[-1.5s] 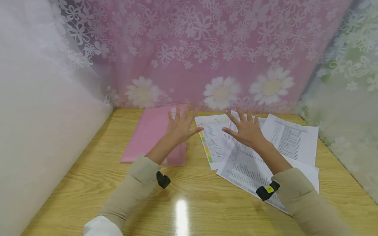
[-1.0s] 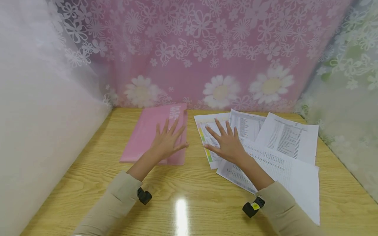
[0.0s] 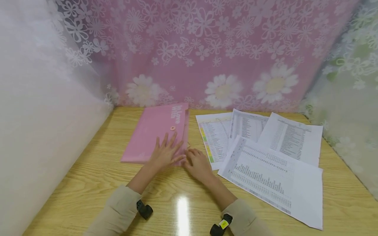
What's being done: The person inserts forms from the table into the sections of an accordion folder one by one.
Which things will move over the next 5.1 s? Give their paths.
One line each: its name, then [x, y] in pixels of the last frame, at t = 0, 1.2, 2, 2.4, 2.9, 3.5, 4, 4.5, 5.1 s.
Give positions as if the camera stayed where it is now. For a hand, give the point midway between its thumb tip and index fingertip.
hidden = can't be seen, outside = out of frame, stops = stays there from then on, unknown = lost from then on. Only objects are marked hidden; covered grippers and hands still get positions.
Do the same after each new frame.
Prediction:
pink accordion folder: [158, 132] [158, 133] [158, 133] [159, 133] [161, 133] [165, 131] [170, 130] stops
left hand: [188, 148] [192, 140] [187, 137] [177, 133] [166, 130] [159, 122] [162, 120] stops
right hand: [187, 155] [190, 153] [188, 155] [188, 156] [187, 156] [194, 154] [199, 152] [230, 139] [280, 148]

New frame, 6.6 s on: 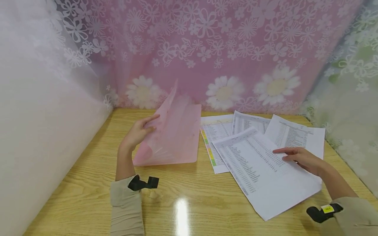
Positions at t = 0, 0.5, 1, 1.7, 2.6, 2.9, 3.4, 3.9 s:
printed form with gray header band: [265, 167] [260, 159] [254, 146] [241, 127] [217, 117] [209, 118] [200, 119] [191, 118]
left hand: [162, 121] [163, 121] [165, 122] [167, 122] stops
right hand: [280, 154] [277, 149] [276, 136] [265, 115] [242, 106] [234, 107] [225, 107] [216, 109]

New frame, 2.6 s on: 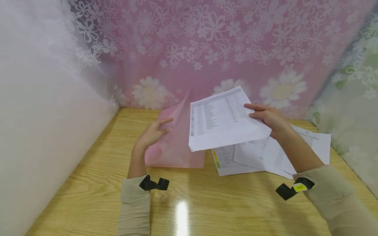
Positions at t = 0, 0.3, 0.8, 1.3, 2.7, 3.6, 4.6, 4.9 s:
printed form with gray header band: [225, 119] [216, 120] [208, 120] [198, 120] [190, 120] [183, 125] [181, 127] [181, 127]
right hand: [250, 109] [241, 110] [231, 109] [222, 111] [209, 122] [194, 125] [187, 130] [186, 131]

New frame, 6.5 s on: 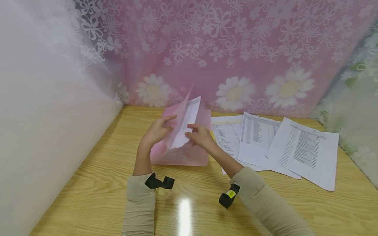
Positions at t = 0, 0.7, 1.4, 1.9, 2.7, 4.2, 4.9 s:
right hand: [190, 130] [206, 125] [251, 128] [289, 136] [326, 154] [334, 170] [329, 164]

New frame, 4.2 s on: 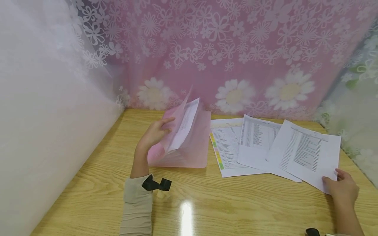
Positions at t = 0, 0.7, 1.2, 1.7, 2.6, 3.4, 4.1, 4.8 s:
white form with printed list: [305, 152] [300, 150] [302, 150] [303, 146] [292, 142] [278, 140] [266, 135] [254, 128]
right hand: [335, 173] [330, 167] [330, 166] [328, 164] [317, 160] [305, 156] [297, 148] [284, 139]

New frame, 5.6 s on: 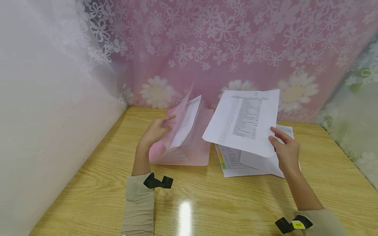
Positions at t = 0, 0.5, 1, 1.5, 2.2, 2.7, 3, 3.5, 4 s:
white form with printed list: [245, 119] [232, 116] [222, 120] [217, 123] [213, 121] [209, 121] [207, 122] [201, 122] [197, 124]
right hand: [273, 131] [262, 127] [254, 129] [248, 129] [244, 125] [239, 124] [236, 124] [228, 123] [218, 125]

